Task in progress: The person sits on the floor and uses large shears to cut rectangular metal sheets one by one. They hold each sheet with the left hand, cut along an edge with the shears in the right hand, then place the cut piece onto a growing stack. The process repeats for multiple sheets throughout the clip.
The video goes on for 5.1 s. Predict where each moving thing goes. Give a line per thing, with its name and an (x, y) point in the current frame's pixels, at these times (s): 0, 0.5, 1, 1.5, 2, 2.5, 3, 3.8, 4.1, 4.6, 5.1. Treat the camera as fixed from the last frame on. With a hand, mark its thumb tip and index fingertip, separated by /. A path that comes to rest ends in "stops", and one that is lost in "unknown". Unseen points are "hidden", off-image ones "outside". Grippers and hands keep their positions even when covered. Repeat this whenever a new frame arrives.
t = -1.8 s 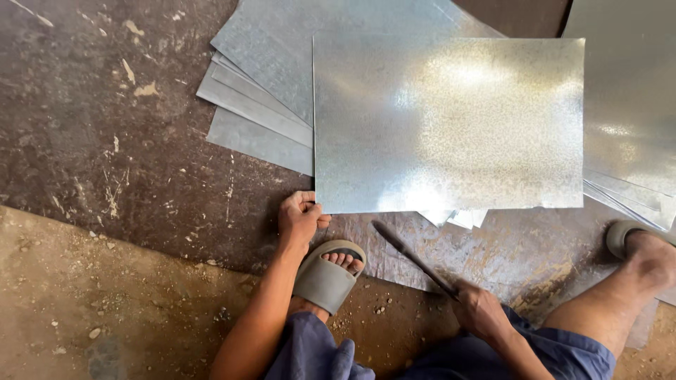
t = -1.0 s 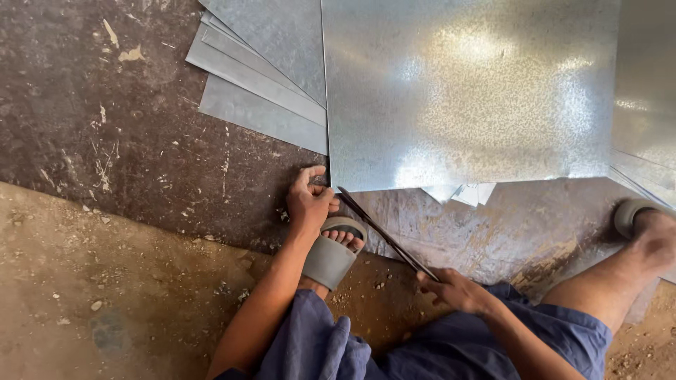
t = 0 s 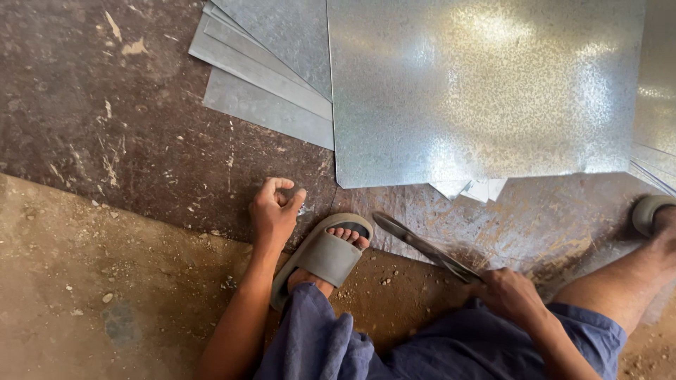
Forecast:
large metal shears: (431, 251) (505, 254) (505, 254) (505, 254) (505, 254) (505, 254) (505, 254) (505, 254) (435, 249) (426, 249) (391, 227)
shiny galvanized metal sheet: (486, 78) (472, 93) (387, 140) outside outside outside stops
shiny galvanized metal sheet: (292, 30) (292, 30) (292, 30) (292, 30) (292, 30) (292, 30) (407, 39) (500, 33) (471, 54) (476, 66) (479, 75)
left hand: (305, 190)/(294, 182) (361, 172)/(362, 163) (208, 177)/(213, 173) (313, 154)/(321, 126) (376, 242)/(386, 229) (377, 234)/(385, 221) (373, 233)/(383, 217) (346, 208)/(354, 197) (314, 138)/(296, 117) (334, 169)/(334, 168) (337, 181)/(328, 167)
right hand: (463, 279)/(473, 278) (546, 194)/(558, 194) (533, 180)/(527, 199) outside outside (482, 196)/(477, 195) (501, 202)/(496, 205) (598, 230)/(598, 220) (453, 277)/(464, 263) (454, 291)/(461, 296) (413, 260)/(418, 271)

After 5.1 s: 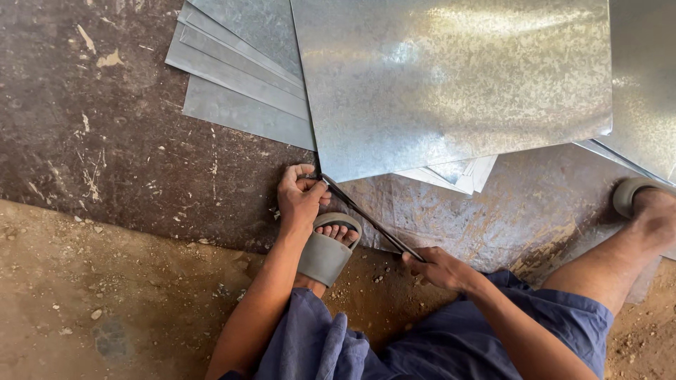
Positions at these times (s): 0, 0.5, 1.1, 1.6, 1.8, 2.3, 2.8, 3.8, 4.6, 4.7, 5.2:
large metal shears: (375, 224) (372, 219) (413, 240) (413, 240) (413, 240) (419, 237) (424, 257) (360, 219) (423, 227) stops
shiny galvanized metal sheet: (456, 69) (457, 68) (456, 61) (510, 110) (545, 103) (353, 30) (398, 47) (412, 63) (406, 63) (397, 64) (361, 95)
left hand: (323, 181)/(314, 168) (321, 183)/(310, 171) (326, 159)/(319, 155) (342, 143)/(332, 113) (361, 153)/(355, 147) (306, 145)/(304, 144) (329, 161)/(323, 151) (303, 186)/(289, 178) (294, 177)/(274, 165) (303, 167)/(287, 157) (216, 187)/(218, 178)
right hand: (404, 256)/(410, 266) (406, 254)/(428, 272) (414, 209)/(436, 224) (526, 185)/(527, 181) (587, 143)/(598, 147) (438, 263)/(454, 248) (448, 295)/(450, 295) (395, 246)/(414, 264) (448, 235)/(457, 227) (453, 220)/(460, 208) (529, 127)/(550, 120)

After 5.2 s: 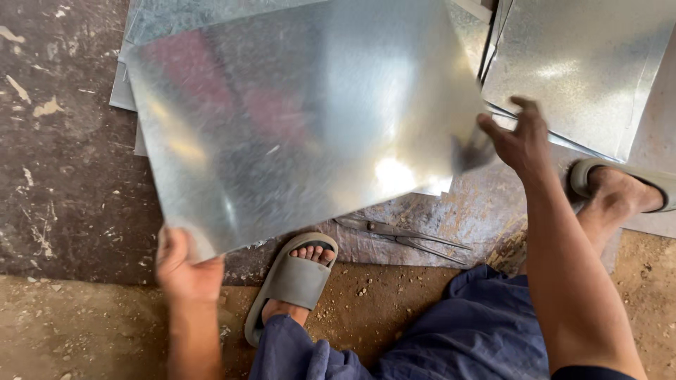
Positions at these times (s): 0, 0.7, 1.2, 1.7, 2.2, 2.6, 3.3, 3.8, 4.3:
large metal shears: (399, 233) (399, 233) (399, 233) (399, 233) (399, 233) (399, 233) (387, 252) (352, 245) (350, 242)
shiny galvanized metal sheet: (306, 118) (528, 82) (614, 52) (486, 117) stops
shiny galvanized metal sheet: (185, 16) (185, 16) (185, 16) (185, 16) (316, 69) (411, 84) (404, 82) (419, 93) (417, 92)
left hand: (177, 225)/(178, 215) (144, 215)/(172, 168) (335, 263)/(345, 249) (332, 255)/(341, 239) (341, 267)/(351, 255) (304, 229)/(310, 215) (279, 195)/(277, 187) (296, 207)/(286, 196) (291, 209)/(277, 198)
right hand: (480, 124)/(498, 114) (617, 196)/(610, 205) (587, 102)/(599, 99) (450, 172)/(448, 171) (390, 209)/(389, 219) (544, 201)/(543, 198) (421, 292)/(430, 297) (385, 276)/(394, 286) (387, 274)/(413, 289)

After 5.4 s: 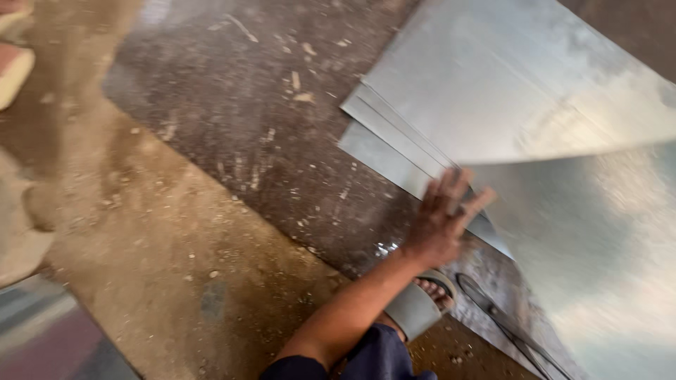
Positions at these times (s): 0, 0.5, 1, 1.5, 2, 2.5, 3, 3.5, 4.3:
large metal shears: (509, 325) (509, 325) (507, 339) (495, 327) (473, 296) (527, 338) (551, 344) stops
shiny galvanized metal sheet: (602, 248) (586, 164) (601, 173) (589, 165) (589, 166) (582, 163) (578, 161) (565, 173) outside
left hand: (474, 230)/(484, 199) (450, 210)/(441, 212) (441, 248)/(438, 232) (431, 241)/(430, 232) (430, 242)/(418, 227) (397, 238)/(387, 226) (449, 230)/(433, 204) (421, 228)/(421, 230) (344, 173)/(385, 154)
right hand: (617, 295)/(620, 304) (561, 286)/(583, 295) outside (527, 379)/outside (502, 341)/(520, 378) (564, 376)/outside (637, 292)/(636, 290) outside outside

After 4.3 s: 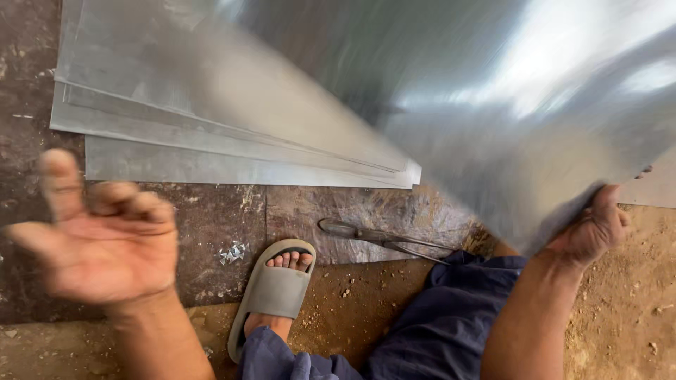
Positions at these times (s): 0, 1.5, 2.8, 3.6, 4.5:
large metal shears: (384, 239) (384, 239) (380, 242) (352, 247) (337, 240)
dull gray metal sheet: (211, 74) (254, 71) (346, 102) (359, 91) (360, 96)
left hand: (29, 234)/(84, 175) (270, 129)/(239, 84) (267, 210)/(258, 201) (267, 214)/(267, 205) (273, 220)/(254, 208)
right hand: (593, 174)/(584, 193) (405, 165)/(404, 156) (419, 266)/(425, 262) (387, 270)/(391, 269) (372, 260)/(399, 274)

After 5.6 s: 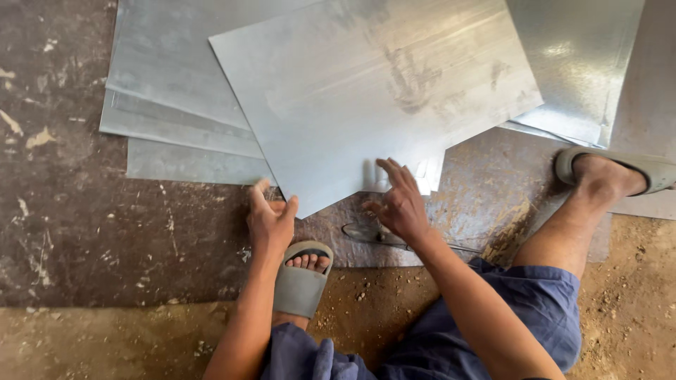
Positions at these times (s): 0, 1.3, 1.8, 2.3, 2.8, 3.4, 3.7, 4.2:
large metal shears: (393, 242) (402, 240) (394, 251) (378, 243) (352, 238) (401, 242) (409, 240) (409, 240)
dull gray metal sheet: (375, 90) (345, 83) (354, 77) (354, 82) (359, 93) (361, 88) (344, 83) (308, 147)
left hand: (293, 193)/(264, 175) (267, 199)/(262, 195) (285, 212)/(281, 201) (286, 216)/(273, 202) (285, 220)/(266, 211) (259, 229)/(243, 222) (286, 196)/(260, 183) (185, 248)/(196, 237)
right hand: (363, 205)/(386, 213) (417, 260)/(429, 252) (416, 270)/(422, 278) (415, 271)/(430, 274) (385, 257)/(409, 270) (432, 254)/(443, 251) (426, 239)/(429, 236) (463, 131)/(486, 117)

